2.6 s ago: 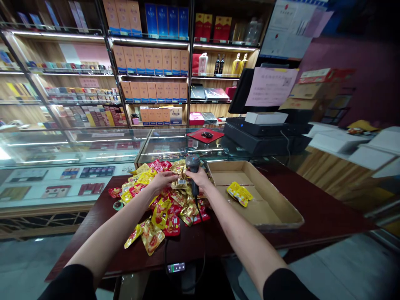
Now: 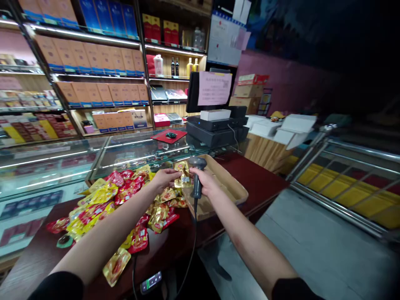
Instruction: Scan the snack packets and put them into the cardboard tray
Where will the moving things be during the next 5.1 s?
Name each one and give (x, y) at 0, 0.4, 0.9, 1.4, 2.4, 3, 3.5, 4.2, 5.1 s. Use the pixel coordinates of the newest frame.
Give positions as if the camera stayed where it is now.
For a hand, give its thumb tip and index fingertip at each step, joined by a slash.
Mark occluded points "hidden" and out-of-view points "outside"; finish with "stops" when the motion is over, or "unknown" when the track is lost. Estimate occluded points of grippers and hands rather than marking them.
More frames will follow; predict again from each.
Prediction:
handheld barcode scanner: (198, 172) (234, 176) (203, 172) (147, 199) (151, 203) (160, 194) (159, 196) (163, 192) (157, 196)
gold foil snack packet: (182, 174) (218, 183) (221, 189) (224, 196) stops
yellow snack packet: (127, 239) (127, 239) (127, 239) (127, 239) (130, 206) (140, 194) (144, 193) (146, 191) (145, 175)
left hand: (184, 173)/(179, 174) (221, 178)/(214, 178) (187, 175)/(182, 175) (129, 215)/(127, 213) (123, 205)/(127, 206) (137, 197)/(139, 200) (144, 194)/(148, 196) (151, 202)/(151, 194) (150, 186)/(148, 174)
right hand: (189, 169)/(191, 170) (225, 171)/(226, 171) (194, 171)/(196, 170) (136, 205)/(137, 201) (143, 212)/(144, 205) (153, 198)/(152, 192) (151, 202)/(152, 198) (157, 197)/(157, 196) (144, 194)/(149, 194)

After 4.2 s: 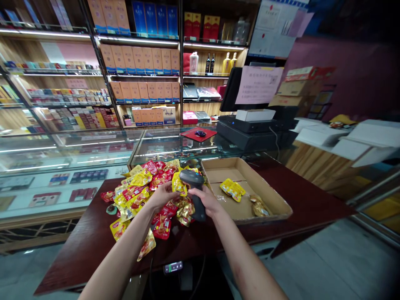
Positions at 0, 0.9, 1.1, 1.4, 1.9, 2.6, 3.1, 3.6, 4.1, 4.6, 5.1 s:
handheld barcode scanner: (194, 187) (191, 190) (188, 197) (187, 199) (186, 199) (191, 182) (242, 180) (256, 186) (258, 181) (211, 172) (177, 199)
yellow snack packet: (179, 183) (178, 168) (177, 170) (176, 169) (177, 171) (178, 180) (224, 171) (234, 181) (231, 186) stops
left hand: (183, 194)/(183, 187) (181, 179)/(180, 168) (180, 183)/(180, 170) (178, 184)/(178, 172) (180, 184)/(181, 175) (180, 185)/(177, 178) (231, 170)/(223, 168) (241, 180)/(234, 177) (235, 176)/(227, 173) (185, 168)/(181, 166) (159, 203)/(160, 200)
right hand: (189, 191)/(188, 190) (181, 186)/(183, 187) (179, 190)/(181, 194) (177, 193)/(181, 196) (177, 193)/(178, 196) (185, 177)/(187, 180) (238, 165)/(239, 168) (254, 176)/(252, 178) (256, 173)/(256, 174) (207, 164)/(204, 164) (172, 197)/(169, 196)

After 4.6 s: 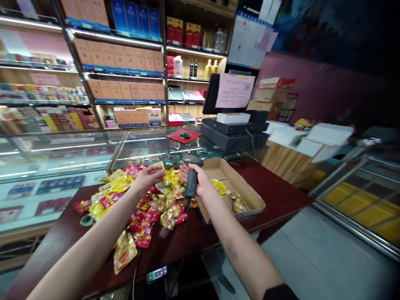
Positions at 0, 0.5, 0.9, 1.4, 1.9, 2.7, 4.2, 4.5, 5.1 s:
handheld barcode scanner: (192, 173) (159, 202) (159, 212) (160, 205) (169, 198) (170, 199) (163, 220) (173, 198) (178, 181)
red snack packet: (143, 233) (143, 233) (143, 233) (147, 221) (141, 213) (155, 196) hidden (160, 194) (161, 182)
left hand: (166, 170)/(162, 169) (140, 209)/(141, 205) (143, 228)/(141, 219) (145, 227)/(147, 223) (142, 205)/(144, 203) (154, 194)/(153, 195) unknown
right hand: (189, 165)/(185, 166) (153, 200)/(151, 200) (151, 212)/(151, 209) (154, 205)/(153, 202) (163, 197)/(162, 194) (165, 198)/(164, 194) (156, 218)/(159, 221) (166, 199)/(167, 196) (176, 171)/(170, 172)

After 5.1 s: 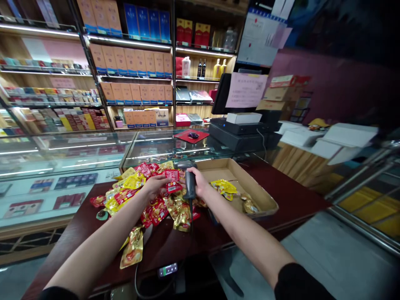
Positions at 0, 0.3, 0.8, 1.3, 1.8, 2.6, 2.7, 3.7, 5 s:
handheld barcode scanner: (190, 180) (215, 171) (240, 168) (212, 170) (169, 189) (163, 203) (164, 201) (185, 187) (176, 207)
red snack packet: (173, 181) (197, 169) (222, 181) stops
gold foil snack packet: (132, 248) (132, 248) (132, 248) (132, 248) (132, 248) (137, 227) (136, 232) (172, 188) (163, 182)
left hand: (175, 179)/(169, 177) (201, 168)/(195, 167) (222, 167)/(215, 164) (195, 169)/(191, 166) (150, 202)/(151, 198) (141, 224)/(144, 223) (143, 219)/(148, 217) (173, 182)/(169, 181) (169, 185)/(163, 179)
right hand: (188, 170)/(181, 171) (213, 161)/(207, 161) (239, 160)/(233, 161) (210, 162)/(204, 161) (165, 188)/(161, 187) (158, 205)/(153, 203) (159, 204)/(155, 201) (180, 183)/(179, 183) (168, 206)/(169, 206)

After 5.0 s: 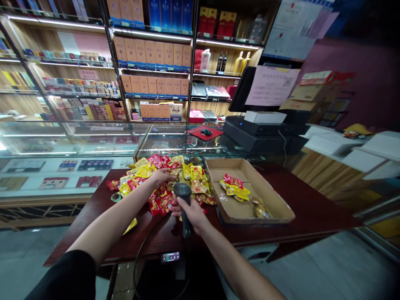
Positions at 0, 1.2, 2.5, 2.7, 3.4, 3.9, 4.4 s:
handheld barcode scanner: (184, 200) (180, 196) (205, 179) (223, 176) (260, 184) (206, 175) (171, 179)
gold foil snack packet: (173, 174) (174, 166) (187, 178) (203, 179) (238, 207) stops
left hand: (179, 178)/(173, 172) (175, 170)/(171, 164) (188, 174)/(183, 170) (209, 173)/(203, 171) (236, 178)/(231, 173) (177, 170)/(176, 165) (149, 189)/(149, 180)
right hand: (177, 197)/(177, 198) (174, 194)/(174, 193) (200, 175)/(199, 174) (220, 170)/(215, 173) (256, 176)/(250, 178) (201, 170)/(199, 171) (164, 176)/(165, 178)

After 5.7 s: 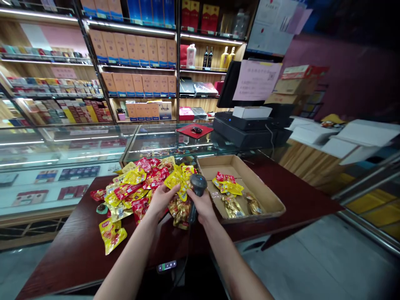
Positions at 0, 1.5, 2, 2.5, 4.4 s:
handheld barcode scanner: (197, 191) (198, 188) (188, 201) (184, 214) hidden
yellow snack packet: (177, 180) (184, 177) (183, 175) (176, 183) (220, 178)
left hand: (178, 183)/(178, 184) (186, 174)/(184, 178) (182, 176)/(178, 179) (178, 184)/(173, 187) (206, 155)/(204, 155)
right hand: (187, 189)/(190, 187) (188, 188)/(194, 184) (180, 194)/(178, 197) (176, 205)/(176, 210) unknown

